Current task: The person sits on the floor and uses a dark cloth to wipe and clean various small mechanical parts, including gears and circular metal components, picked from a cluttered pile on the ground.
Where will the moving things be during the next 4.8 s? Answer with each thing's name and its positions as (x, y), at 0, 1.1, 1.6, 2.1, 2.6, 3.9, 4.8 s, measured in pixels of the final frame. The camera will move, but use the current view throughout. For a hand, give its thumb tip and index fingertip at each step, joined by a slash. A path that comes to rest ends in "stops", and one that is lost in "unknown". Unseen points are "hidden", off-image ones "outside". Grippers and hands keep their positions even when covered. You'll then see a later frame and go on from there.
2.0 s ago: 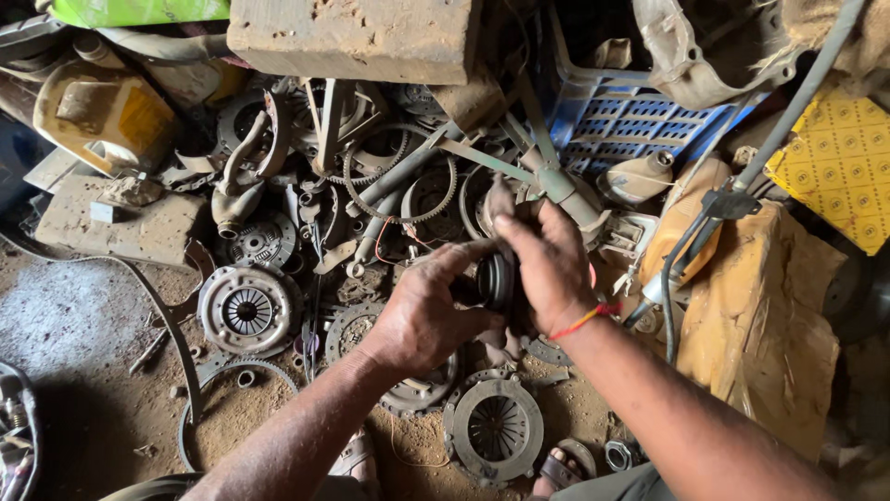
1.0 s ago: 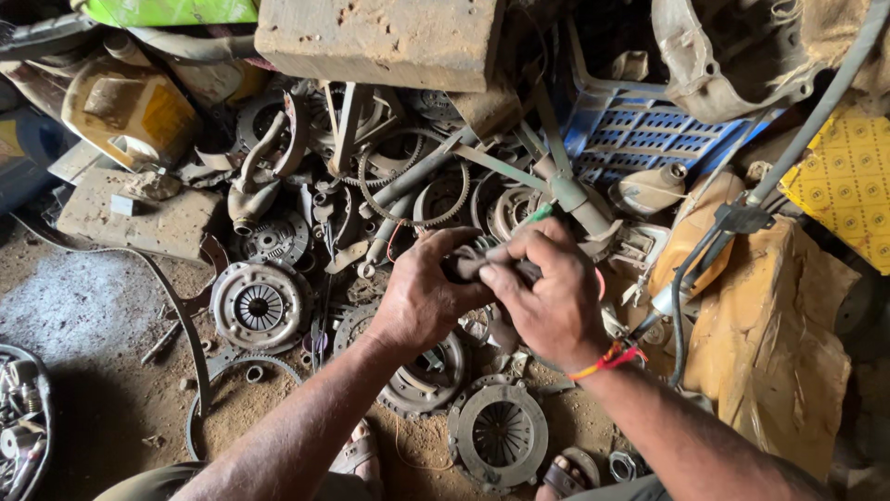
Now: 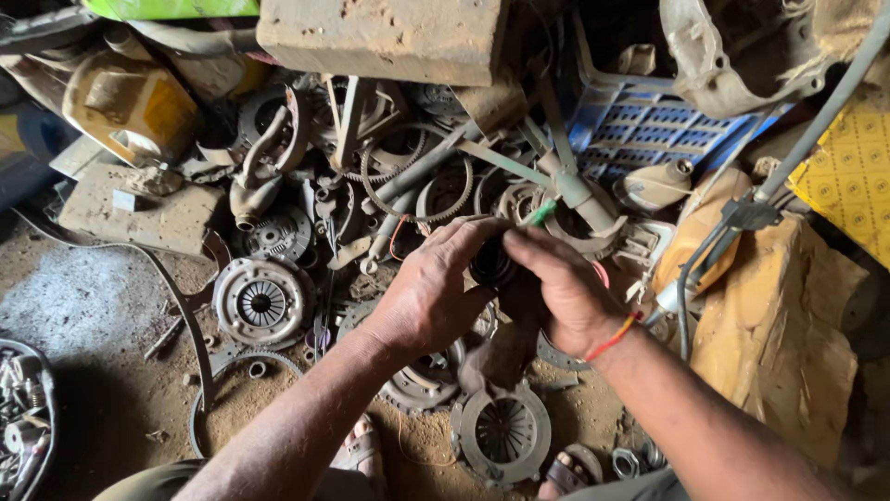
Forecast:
dark brown cloth: (506, 337) (482, 263) (465, 321) (462, 343) (468, 313) (356, 208) (334, 200)
black round release bearing: (488, 262) (465, 277) (408, 211) (490, 283) (592, 238) hidden hidden
curved brake shoe with lever: (421, 376) (421, 376) (421, 376) (421, 376) (421, 376) (421, 376) (375, 346)
left hand: (495, 288)/(504, 221) (467, 269)/(488, 255) (408, 222)/(419, 180) (490, 273)/(487, 252) (467, 254)/(479, 253) (330, 152)/(339, 138) (300, 155)/(316, 152)
right hand: (516, 243)/(499, 233) (480, 274)/(471, 255) (456, 336)/(451, 330) (492, 272)/(477, 271) (604, 208)/(582, 212) (509, 402)/(509, 389) (399, 371)/(407, 360)

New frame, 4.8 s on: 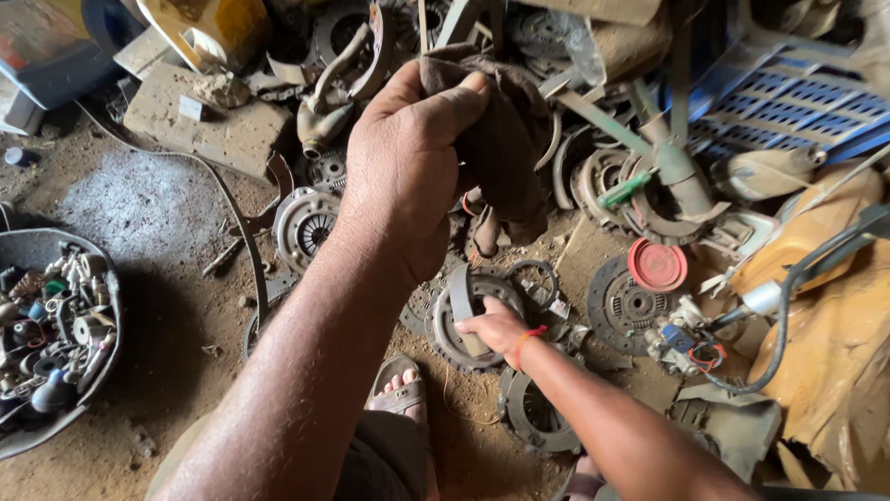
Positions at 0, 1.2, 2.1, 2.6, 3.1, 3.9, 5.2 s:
dark brown cloth: (498, 139) (648, 221) (590, 210) (572, 230) (508, 177) (665, 258) (612, 269)
curved brake shoe with lever: (464, 303) (756, 336) (843, 307) outside (842, 401) (736, 313) (829, 262)
left hand: (476, 76)/(488, 76) (656, 214)/(648, 180) (617, 207)/(627, 167) (616, 172)/(596, 172) (503, 88)/(514, 97) (664, 285)/(679, 213) (580, 188)/(596, 213)
right hand: (459, 327)/(466, 317) (662, 233)/(604, 237) (627, 287)/(604, 271) (624, 339)/(596, 239) (584, 389)/(563, 314) (667, 220)/(622, 214) (854, 186)/(732, 157)

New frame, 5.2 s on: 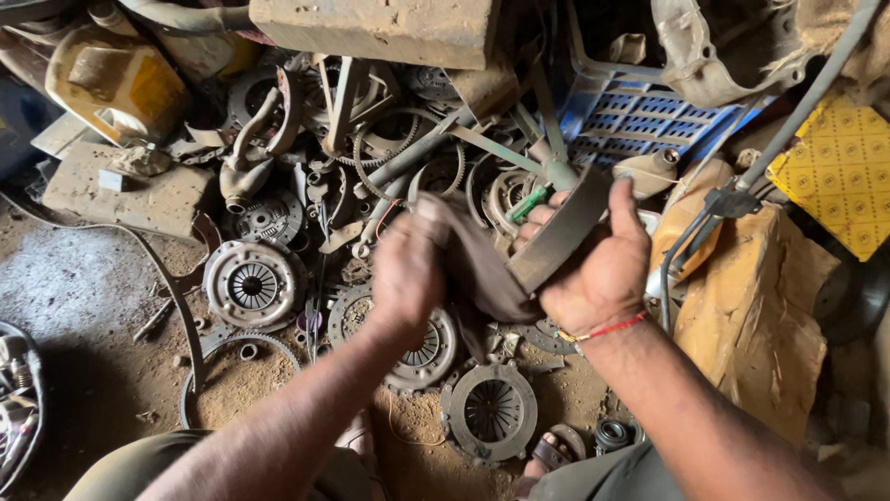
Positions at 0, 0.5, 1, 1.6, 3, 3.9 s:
dark brown cloth: (476, 271) (509, 290) (489, 288) (482, 305) (438, 289) (491, 206)
curved brake shoe with lever: (560, 234) (560, 224) (573, 229) (497, 238) (471, 221) (449, 237)
left hand: (433, 206)/(458, 226) (521, 299)/(515, 264) (472, 251)/(488, 272) (464, 243)/(477, 256) (429, 228)/(449, 244) (434, 231)/(446, 237)
right hand: (635, 176)/(550, 166) (646, 177)/(572, 172) (645, 164)/(586, 192) (520, 215)/(484, 222) (582, 214)/(620, 182) (507, 221)/(503, 214)

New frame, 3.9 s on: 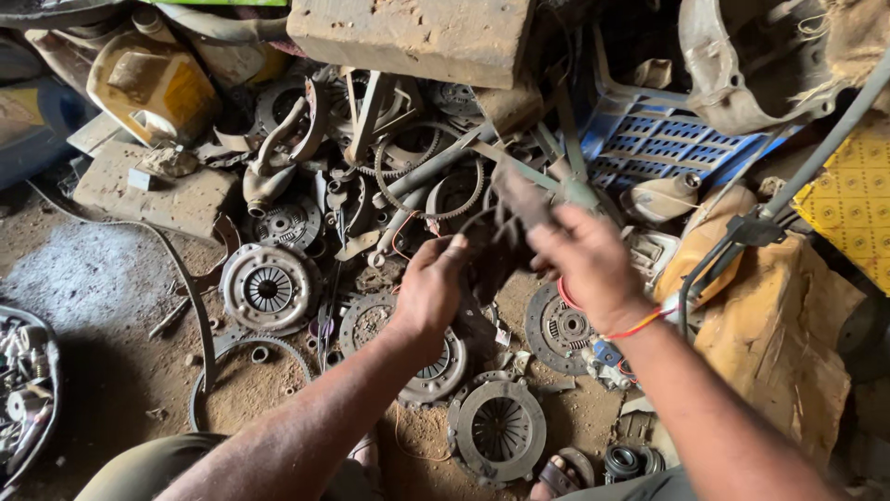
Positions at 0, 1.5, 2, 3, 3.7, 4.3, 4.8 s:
dark brown cloth: (515, 223) (454, 320) (539, 197) (610, 236) (471, 327) (476, 343) (482, 337)
curved brake shoe with lever: (470, 250) (435, 286) (448, 276) (447, 237) (460, 237) (503, 244) (551, 224)
left hand: (456, 244)/(466, 250) (438, 226)/(430, 231) (461, 241)/(463, 248) (441, 228)/(448, 235) (450, 219)/(456, 208) (493, 249)/(503, 255) (532, 280)/(515, 248)
right hand: (530, 238)/(526, 231) (447, 350)/(459, 316) (544, 237)/(547, 222) (614, 198)/(600, 192) (495, 288)/(480, 272) (490, 284)/(473, 294) (554, 237)/(535, 241)

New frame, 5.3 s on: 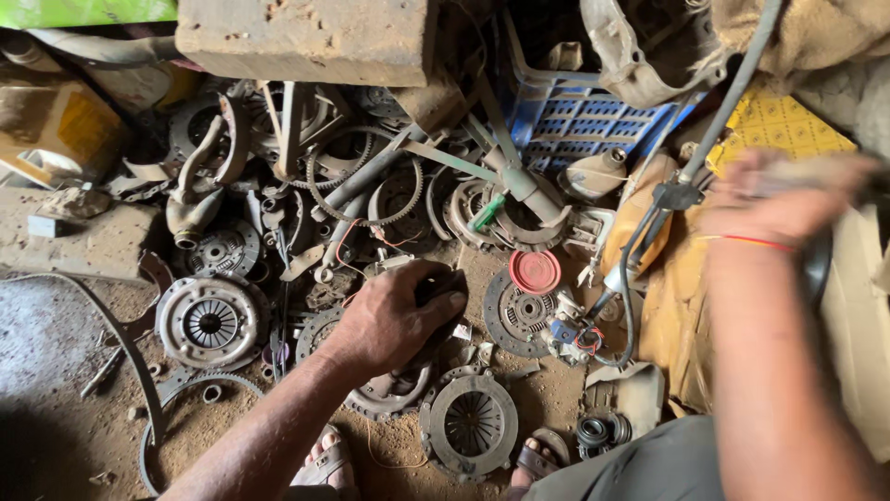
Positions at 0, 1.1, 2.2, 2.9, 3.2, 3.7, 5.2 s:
dark brown cloth: (434, 313) (144, 180) outside outside outside (209, 211) (385, 349)
small grey metal bearing: hidden hidden (291, 287) (285, 296) (277, 284) (386, 220) (400, 284)
left hand: (456, 297)/(449, 279) (67, 119)/(69, 89) outside outside outside (174, 169)/(187, 160) (371, 262)/(410, 295)
right hand: (874, 170)/(794, 161) (425, 310)/(424, 299) (271, 300)/(254, 286) (288, 329)/(297, 319) (289, 288)/(285, 270) (411, 226)/(398, 193) (391, 321)/(401, 260)

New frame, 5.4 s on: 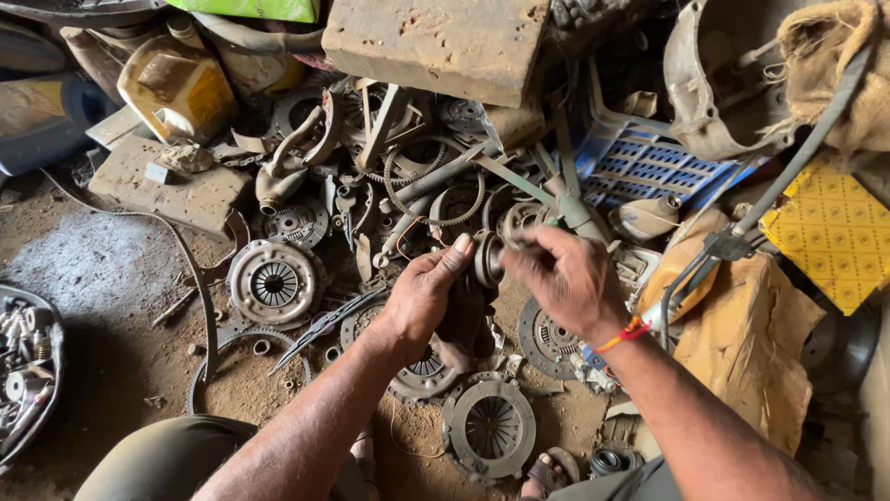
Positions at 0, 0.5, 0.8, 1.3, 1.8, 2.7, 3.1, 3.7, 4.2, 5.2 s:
dark brown cloth: (462, 320) (454, 315) (450, 309) (492, 314) (471, 259) (498, 275) (515, 285) (470, 243) (514, 253) (489, 274)
small grey metal bearing: (489, 260) (478, 253) (462, 240) (423, 227) (448, 266) (476, 288) (503, 291) (457, 270) (470, 264) (473, 289)
left hand: (463, 240)/(482, 279) (454, 236)/(473, 275) (434, 226)/(462, 256) (408, 219)/(426, 218) (444, 241)/(467, 241) (486, 280)/(493, 277) (503, 288)/(509, 277) (465, 264)/(470, 248) (467, 270)/(472, 232) (480, 309)/(460, 231)
right hand: (500, 261)/(512, 244) (490, 271)/(516, 241) (488, 265)/(499, 261) (505, 262)/(493, 271) (464, 298)/(470, 279) (500, 253)/(501, 248) (529, 246)/(526, 235) (480, 260)/(470, 244) (533, 221)/(514, 218) (486, 257)/(486, 255)

